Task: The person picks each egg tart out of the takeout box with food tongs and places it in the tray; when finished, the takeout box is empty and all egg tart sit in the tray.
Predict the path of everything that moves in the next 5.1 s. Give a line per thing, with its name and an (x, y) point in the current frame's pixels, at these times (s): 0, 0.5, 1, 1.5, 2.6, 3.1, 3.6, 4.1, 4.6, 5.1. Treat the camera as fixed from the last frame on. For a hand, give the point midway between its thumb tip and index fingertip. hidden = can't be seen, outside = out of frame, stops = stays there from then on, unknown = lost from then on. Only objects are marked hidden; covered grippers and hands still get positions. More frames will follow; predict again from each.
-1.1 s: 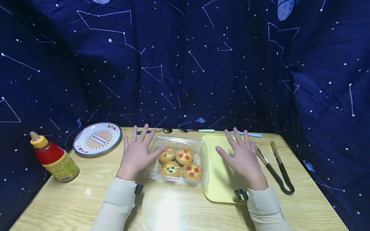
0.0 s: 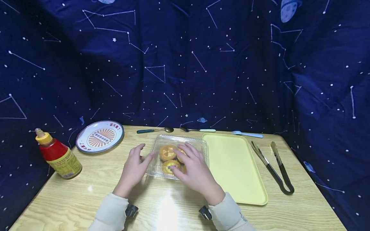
left hand: (153, 147) (153, 157) (152, 160) (152, 162) (154, 164) stops
right hand: (177, 158) (160, 163) (152, 165) (154, 165) (156, 163) (157, 162) (164, 160) (176, 161) (183, 163) (190, 163)

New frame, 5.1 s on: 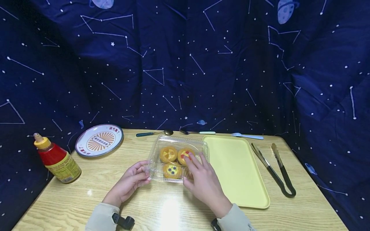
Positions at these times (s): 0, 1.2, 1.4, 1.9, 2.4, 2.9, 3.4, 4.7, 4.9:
clear plastic hinged takeout box: (178, 159) (179, 159) (179, 159) (178, 158) (179, 155) (180, 151) (180, 149) stops
left hand: (154, 167) (154, 168) (154, 168) (155, 172) stops
right hand: (189, 166) (194, 165) (193, 166) (192, 159) (200, 134) (211, 119) (211, 123) (212, 134) (216, 133)

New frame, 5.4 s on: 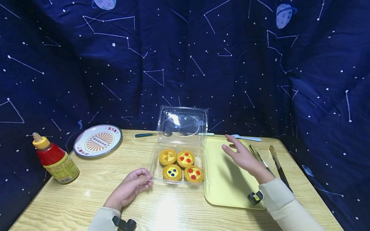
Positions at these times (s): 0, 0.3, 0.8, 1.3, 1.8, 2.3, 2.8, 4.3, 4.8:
metal tongs with black handle: (273, 171) (273, 171) (273, 171) (273, 171) (273, 172) (272, 171) (274, 167) (243, 157) (219, 159)
right hand: (228, 140) (237, 144) (260, 152) (271, 158) (273, 164) (273, 169) (276, 164) (240, 158) (216, 156)

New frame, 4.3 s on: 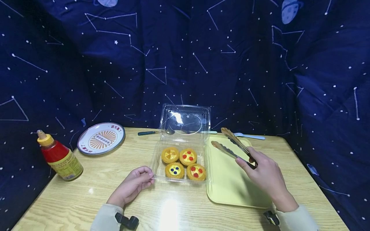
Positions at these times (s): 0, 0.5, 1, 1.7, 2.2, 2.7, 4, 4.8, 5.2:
metal tongs with black handle: (246, 156) (222, 158) (205, 161) (194, 161) (190, 160) (190, 160) (216, 152) (239, 147) (242, 151)
egg tart with yellow fruit pieces: (170, 155) (170, 155) (170, 155) (170, 155) (169, 155) (169, 155) (190, 138) (217, 131) (222, 137)
right hand: (243, 157) (219, 155) (202, 159) (193, 159) (190, 161) (190, 161) (213, 150) (237, 146) (240, 149)

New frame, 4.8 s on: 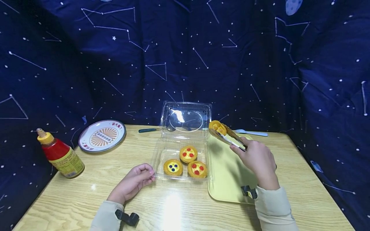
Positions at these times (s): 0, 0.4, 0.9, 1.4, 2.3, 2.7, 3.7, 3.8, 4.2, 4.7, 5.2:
metal tongs with black handle: (241, 144) (244, 149) (241, 153) (245, 151) (231, 151) (222, 157) (212, 162) (212, 162) (211, 162) stops
egg tart with yellow fruit pieces: (218, 128) (223, 135) (221, 142) stops
right hand: (238, 144) (242, 146) (240, 152) (242, 149) (228, 149) (218, 154) (211, 163) (210, 163) (210, 165) (207, 166) (207, 164)

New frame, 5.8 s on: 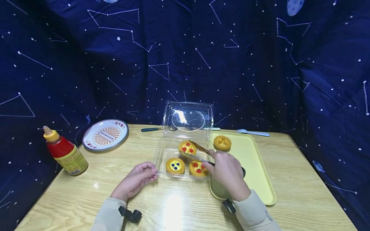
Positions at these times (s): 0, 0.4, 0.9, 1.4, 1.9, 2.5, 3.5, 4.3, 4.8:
metal tongs with black handle: (212, 159) (217, 162) (232, 161) (253, 159) (267, 158) (267, 159) (263, 163) (236, 170) (223, 166)
egg tart with red berries: (187, 149) (188, 151) (204, 147) (224, 143) (239, 141) (242, 146) stops
right hand: (209, 159) (213, 160) (229, 158) (250, 155) (263, 153) (264, 155) (260, 159) (235, 167) (219, 165)

